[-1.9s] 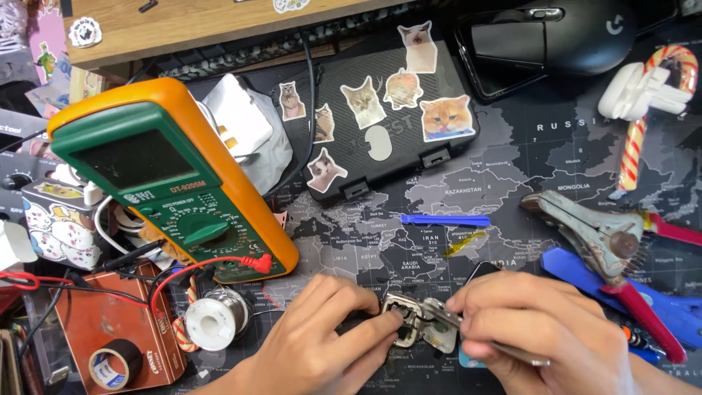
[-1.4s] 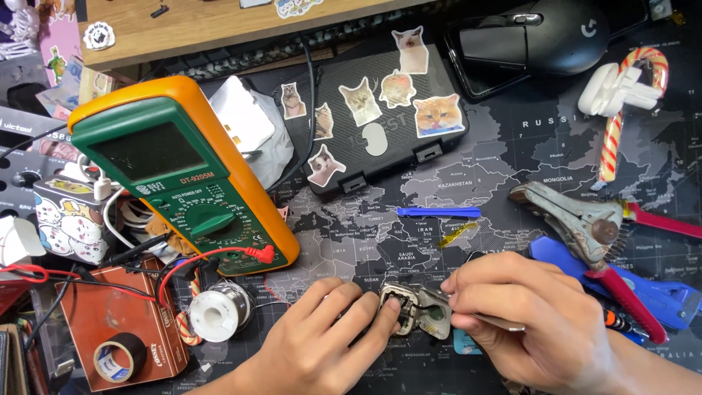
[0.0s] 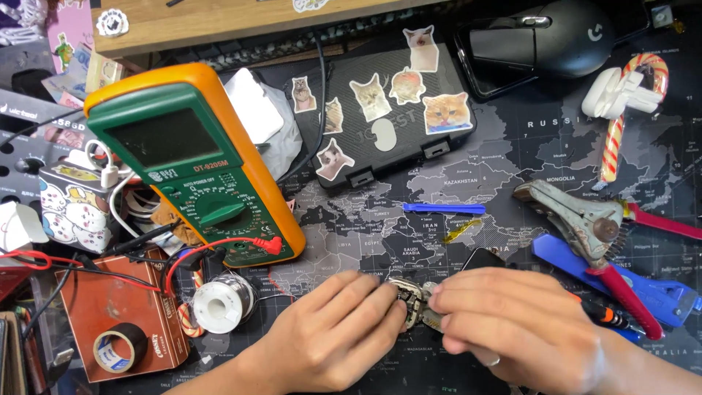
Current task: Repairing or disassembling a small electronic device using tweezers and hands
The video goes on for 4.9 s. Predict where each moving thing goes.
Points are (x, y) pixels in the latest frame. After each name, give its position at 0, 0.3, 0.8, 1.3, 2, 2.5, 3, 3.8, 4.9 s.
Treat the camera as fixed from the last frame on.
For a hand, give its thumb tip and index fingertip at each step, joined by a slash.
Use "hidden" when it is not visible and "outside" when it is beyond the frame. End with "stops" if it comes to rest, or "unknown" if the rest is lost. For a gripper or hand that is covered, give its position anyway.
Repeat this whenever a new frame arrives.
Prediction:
silver smartwatch with loose back cover: (412, 304) (404, 304) (396, 302) (400, 303) (402, 304) (398, 303) (392, 300) (394, 300) (410, 304)
metal tweezers: (480, 351) (459, 381) (441, 391) outside (459, 394) (438, 384) (410, 392) (415, 394) (504, 242)
left hand: (399, 321)/(398, 309) (394, 319)/(390, 305) (380, 309)/(386, 301) (388, 312)/(386, 299) (392, 314)/(390, 298) (393, 312)/(389, 296) (388, 310)/(386, 294) (389, 310)/(387, 294) (394, 310)/(389, 296)
right hand: (445, 339)/(444, 322) (427, 361)/(434, 339) (416, 365)/(427, 346) (433, 376)/(443, 355) (427, 370)/(435, 347) (411, 364)/(421, 344) (393, 360)/(407, 349) (397, 359)/(411, 351) (507, 266)/(491, 223)

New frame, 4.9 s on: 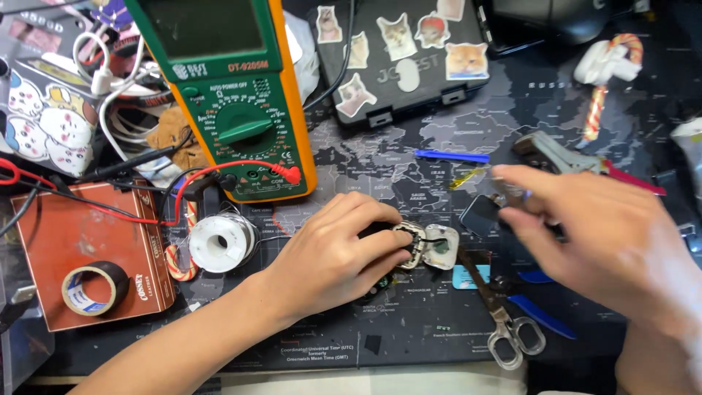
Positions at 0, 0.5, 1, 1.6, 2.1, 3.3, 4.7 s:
silver smartwatch with loose back cover: (426, 246) (426, 249) (419, 256) (412, 257) (413, 255) (407, 256) (405, 256)
metal tweezers: (510, 192) (458, 203) stops
left hand: (409, 252)/(404, 240) (412, 255)/(407, 243) (411, 258)/(405, 244) (409, 257)/(403, 245) (404, 258)/(400, 238) (392, 248)/(390, 241) (391, 248)/(393, 241)
right hand: (509, 216)/(499, 175) (436, 277)/(444, 220) (420, 285)/(428, 230) (405, 285)/(426, 235) (401, 283)/(422, 232) (390, 279)/(412, 231) (393, 276)/(410, 229)

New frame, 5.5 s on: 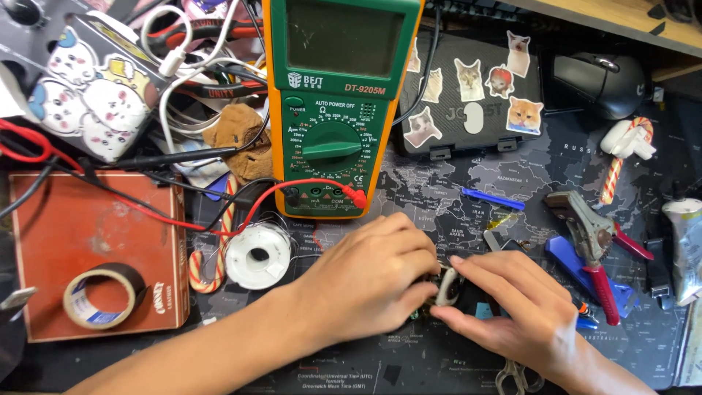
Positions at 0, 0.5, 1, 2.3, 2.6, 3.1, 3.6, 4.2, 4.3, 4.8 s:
silver smartwatch with loose back cover: (445, 287) (456, 285) (455, 284) (444, 284) (443, 283) (438, 278) (436, 274) (446, 273) (447, 271) (448, 283)
left hand: (434, 286)/(430, 270) (436, 298)/(426, 274) (435, 282)/(435, 272) (443, 276)/(437, 270) (433, 275)/(420, 274) (422, 273)/(418, 269) (415, 275)/(419, 263) (435, 301)/(419, 262) (431, 295)/(418, 264) (437, 307)/(444, 266)
right hand: (431, 304)/(454, 261) (445, 312)/(465, 264) (447, 314)/(471, 269) (429, 309)/(457, 271) (430, 303)/(456, 263) (432, 300)/(454, 261) (430, 299)/(451, 257) (434, 289)/(444, 249) (432, 288)/(446, 250) (430, 300)/(455, 260)

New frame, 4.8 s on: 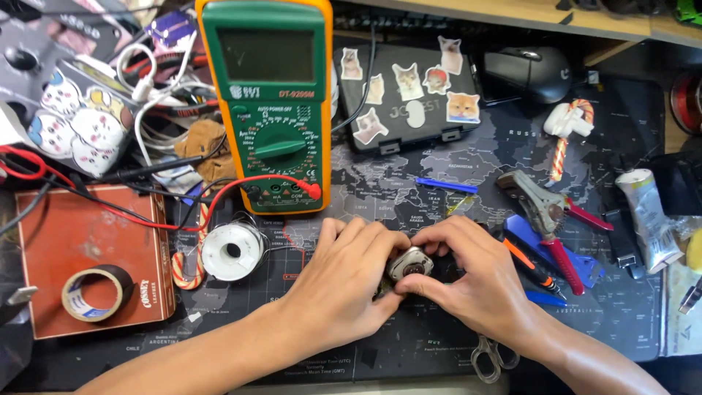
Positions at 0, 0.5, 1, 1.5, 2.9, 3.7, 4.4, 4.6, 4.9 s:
silver smartwatch with loose back cover: (410, 267) (425, 270) (429, 270) (430, 269) (416, 266) (418, 260) (418, 251) stops
left hand: (402, 290)/(403, 251) (411, 277)/(419, 266) (417, 270)/(418, 254) (423, 290)/(431, 240) (428, 283)/(403, 249) (419, 275)/(417, 244) (411, 261)/(413, 233) (410, 256)/(415, 230) (411, 253)/(420, 229)
right hand: (396, 284)/(416, 246) (407, 297)/(429, 258) (421, 301)/(438, 252) (433, 307)/(439, 244) (437, 279)/(432, 248) (448, 266)/(437, 244) (452, 262)/(441, 234) (453, 266)/(446, 236) (457, 268)/(450, 236)

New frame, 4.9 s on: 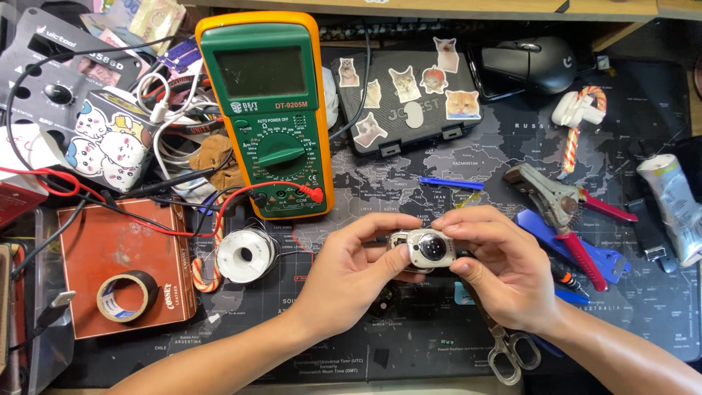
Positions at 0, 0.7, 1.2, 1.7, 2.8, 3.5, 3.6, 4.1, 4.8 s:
silver smartwatch with loose back cover: (423, 249) (421, 248) (419, 250) (418, 250) (414, 243) (414, 243) (414, 244) (427, 249) (447, 290)
left hand: (411, 251)/(421, 227) (422, 268)/(424, 226) (415, 265)/(427, 219) (413, 260)/(427, 216) (410, 254)/(422, 209) (409, 252)/(423, 213) (409, 253)/(420, 211) (418, 265)/(430, 236) (414, 300)/(438, 282)
right hand: (458, 264)/(450, 233) (456, 262)/(447, 229) (448, 271)/(433, 250) (441, 270)/(429, 257) (436, 261)/(428, 235) (432, 262)/(426, 241) (431, 263)/(429, 242) (446, 260)/(445, 238) (463, 303)/(465, 286)

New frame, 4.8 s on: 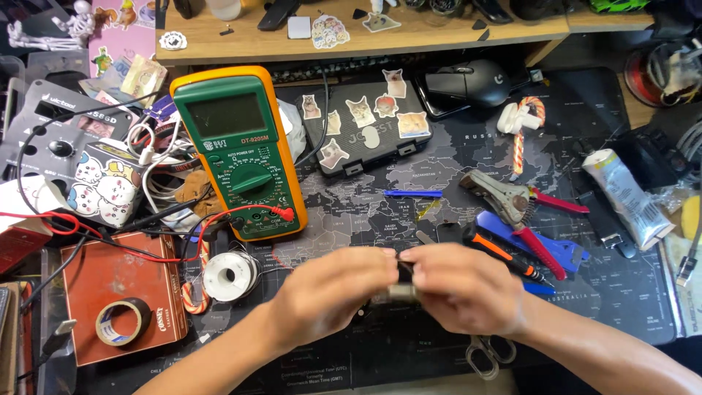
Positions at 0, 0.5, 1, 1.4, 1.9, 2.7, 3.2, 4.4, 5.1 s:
silver smartwatch with loose back cover: (401, 285) (408, 296) (405, 303) (391, 266) (391, 257) (392, 300) (386, 291) (425, 254) (456, 210)
left hand: (371, 296)/(392, 278) (399, 328)/(400, 300) (388, 305)/(408, 271) (385, 276)/(393, 245) (375, 265)/(379, 251) (369, 311)/(374, 309) (363, 317)/(363, 311) (405, 295)/(400, 278) (163, 165)/(102, 134)
right hand: (419, 297)/(418, 280) (446, 328)/(425, 318) (448, 336)/(426, 325) (425, 285)/(414, 288) (406, 262)/(405, 251) (413, 285)/(402, 303) (408, 302)/(400, 246) (429, 261)/(445, 227) (455, 229)/(476, 200)

